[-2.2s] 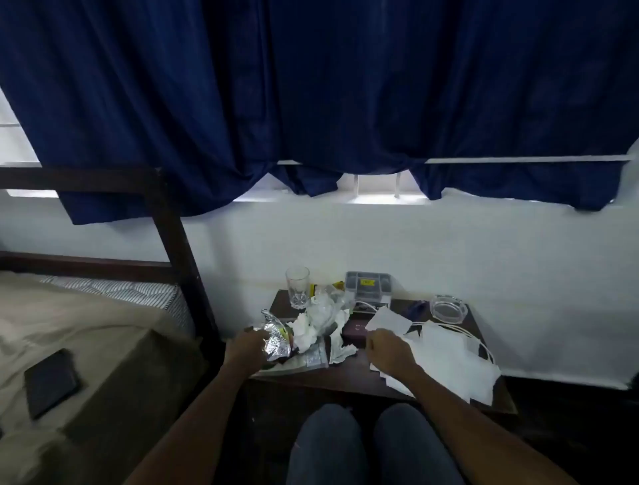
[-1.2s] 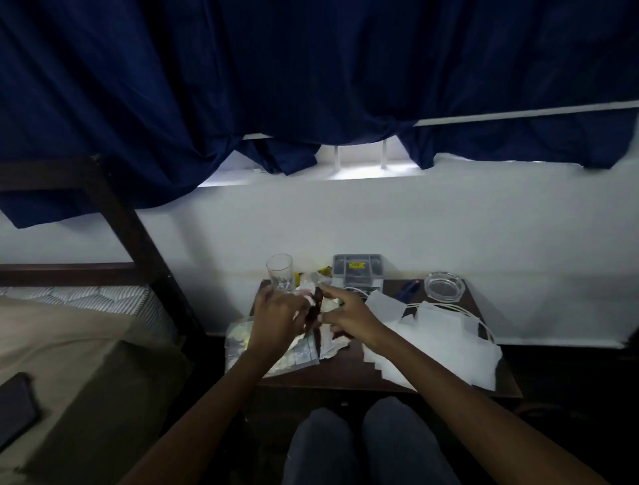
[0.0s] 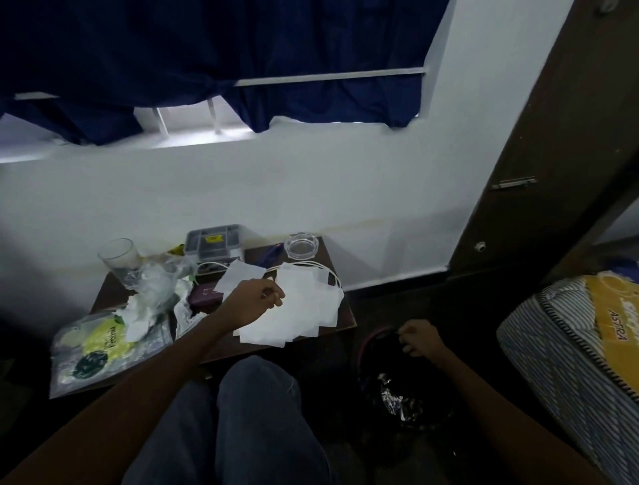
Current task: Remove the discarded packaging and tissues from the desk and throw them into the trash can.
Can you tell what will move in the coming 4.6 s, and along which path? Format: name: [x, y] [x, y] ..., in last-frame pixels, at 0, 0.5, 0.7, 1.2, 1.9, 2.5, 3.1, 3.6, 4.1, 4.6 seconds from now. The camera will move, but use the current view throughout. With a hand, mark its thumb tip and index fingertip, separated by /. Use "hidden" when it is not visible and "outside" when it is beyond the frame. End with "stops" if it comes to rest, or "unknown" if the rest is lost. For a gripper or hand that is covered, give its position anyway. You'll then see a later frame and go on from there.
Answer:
torn white tissue: [185, 319] [185, 319] [185, 319] [180, 326] [192, 305] [239, 298] [253, 301] [283, 298] [411, 366] hidden
large crumpled white and green tissue: [137, 317] [137, 317] [137, 317] [137, 317] [134, 322] [132, 323] [126, 320] [145, 329] [279, 304] [361, 310]
left hand: [273, 294]/[281, 300] [173, 323]/[184, 319] [140, 342]/[143, 338] [114, 343]/[112, 327] [128, 337]/[133, 330] [140, 338]/[143, 339] [126, 336]/[136, 333] [135, 330]/[134, 348] [257, 306]/[255, 317] [319, 304]/[323, 305]
right hand: [404, 338]/[401, 338] [280, 287]/[275, 289] [226, 298]/[220, 300] [191, 333]/[185, 327] [204, 316]/[196, 315] [248, 306]/[242, 305] [255, 301]/[252, 302] [283, 297]/[285, 295] [404, 331]/[400, 331] [360, 306]/[357, 297]

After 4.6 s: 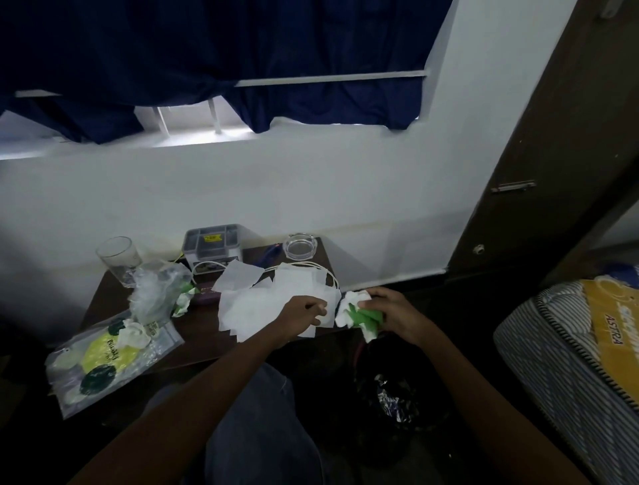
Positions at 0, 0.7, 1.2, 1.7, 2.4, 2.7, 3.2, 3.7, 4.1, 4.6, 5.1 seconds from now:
large crumpled white and green tissue: [359, 314] [374, 389] [374, 389] [374, 389] [374, 389] [374, 389] [374, 389] hidden hidden hidden hidden
small white tissue wad: [133, 334] [133, 334] [123, 334] [123, 340] [203, 297] [338, 309] hidden hidden hidden hidden hidden
green and white paper scrap: [184, 299] [184, 299] [184, 299] [184, 299] [184, 299] [184, 299] [184, 299] [184, 299] [186, 299] [206, 291] [322, 304]
left hand: [317, 307]/[322, 308] [234, 315]/[244, 315] [120, 355]/[119, 350] [118, 343]/[123, 339] [202, 303]/[193, 294] [211, 315]/[218, 313] [203, 329]/[208, 328] [154, 323]/[160, 315] [159, 325]/[167, 311] [196, 295]/[197, 289] [307, 278]/[324, 306]
right hand: [359, 309]/[356, 301] [352, 310]/[348, 313] [204, 310]/[198, 313] [193, 319]/[184, 323] [217, 300]/[217, 293] [354, 313]/[350, 311] [386, 330]/[383, 337] [206, 291]/[206, 285] [203, 298]/[201, 299] [220, 291]/[220, 294] [317, 303]/[315, 297]

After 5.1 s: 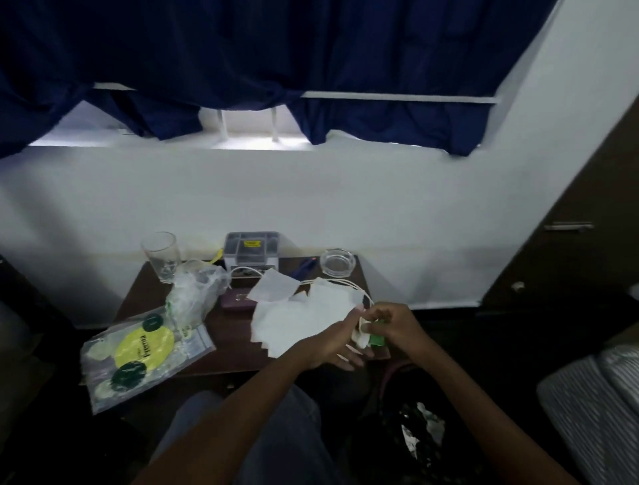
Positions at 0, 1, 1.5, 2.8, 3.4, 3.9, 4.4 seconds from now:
crumpled translucent plastic bag: [195, 293] [207, 286] [205, 288] [450, 387] [423, 434] stops
small white and green paper wad: hidden hidden hidden [189, 301] [189, 301] [176, 300] [184, 293]
left hand: [360, 304]/[373, 337] [204, 311]/[197, 294] [187, 312]/[176, 295] [381, 330]/[392, 332] [270, 319]/[280, 318] [179, 319]/[177, 311] [185, 303]/[186, 298]
right hand: [365, 332]/[365, 325] [302, 310]/[302, 309] [244, 315]/[238, 317] [452, 402]/[460, 380] [353, 317]/[348, 316] [230, 320]/[223, 318] [224, 307]/[218, 302]

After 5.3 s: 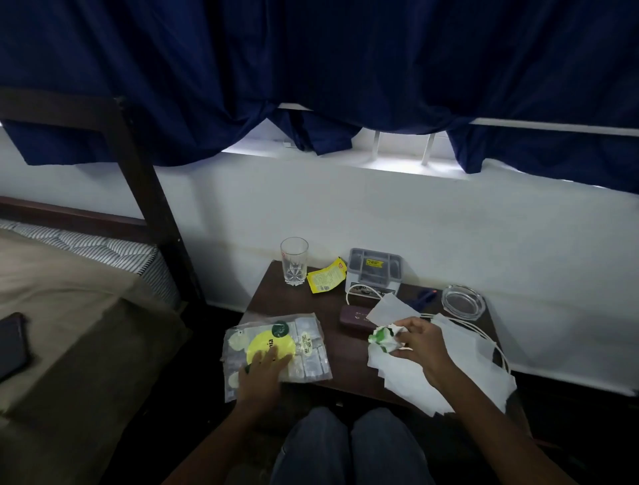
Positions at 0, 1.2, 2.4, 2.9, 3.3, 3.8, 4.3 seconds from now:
clear packet with yellow label: [275, 352] [598, 438] outside outside outside outside outside
left hand: [282, 374]/[289, 346] [565, 408]/[571, 398] outside [554, 415]/[556, 413] [532, 391]/[542, 392] [467, 342]/[479, 343] [343, 305]/[340, 295]
right hand: [396, 338]/[392, 331] [611, 432]/[586, 410] outside/[625, 476] outside outside [550, 401]/[545, 396] [390, 314]/[383, 311]

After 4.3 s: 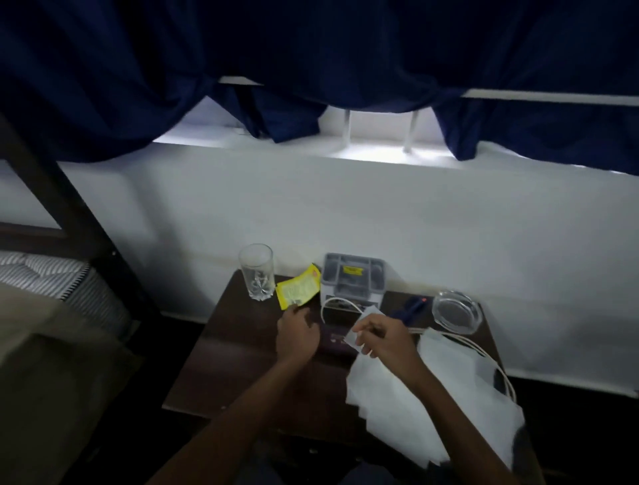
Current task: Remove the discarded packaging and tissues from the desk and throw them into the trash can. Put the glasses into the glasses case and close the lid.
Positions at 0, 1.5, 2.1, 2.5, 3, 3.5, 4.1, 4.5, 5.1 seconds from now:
yellow sachet: [299, 287] [584, 460] outside outside hidden hidden hidden hidden hidden
purple glasses case: [338, 338] [338, 338] [338, 338] [338, 338] [338, 338] [338, 338] [336, 334] [302, 342] [310, 313]
left hand: [311, 321]/[309, 308] [526, 421]/[522, 411] [551, 460]/[556, 459] [541, 440]/[557, 448] [378, 363]/[391, 365] [294, 348]/[301, 340] [329, 344]/[329, 307] [287, 346]/[284, 309] [288, 323]/[297, 317]
right hand: [365, 335]/[354, 333] [589, 441]/[584, 429] outside outside [469, 385]/[461, 381] [354, 330]/[348, 329] [374, 306]/[368, 304] [371, 307]/[364, 308] [331, 297]/[338, 288]

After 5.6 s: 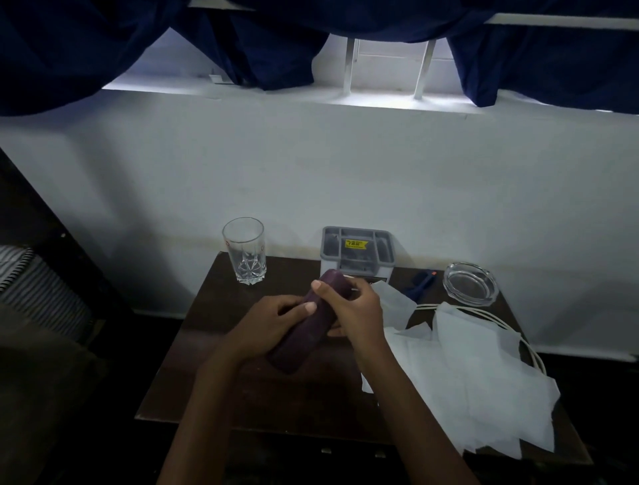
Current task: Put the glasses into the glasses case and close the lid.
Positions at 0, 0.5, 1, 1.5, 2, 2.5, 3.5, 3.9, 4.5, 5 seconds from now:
purple glasses case: [310, 322] [329, 321] [319, 310] [293, 358] [290, 365] stops
blue sunglasses: [419, 285] [419, 285] [419, 285] [419, 285] [419, 285] [420, 275] [300, 274] [298, 320] [294, 374] [295, 373]
left hand: [315, 302]/[323, 306] [319, 291]/[320, 306] [287, 270]/[297, 294] [279, 314]/[279, 329] [280, 311]/[279, 317] [272, 289]/[278, 283] [293, 265]/[314, 270] [301, 317]/[303, 305] [297, 366]/[289, 361] [272, 334]/[272, 332]
right hand: [314, 280]/[337, 274] [328, 279]/[350, 278] [350, 289]/[343, 284] [330, 363]/[329, 345] [384, 300]/[383, 304] [424, 289]/[416, 284] [301, 294]/[300, 289] [331, 301]/[316, 282] [313, 355]/[307, 349] [331, 330]/[324, 333]

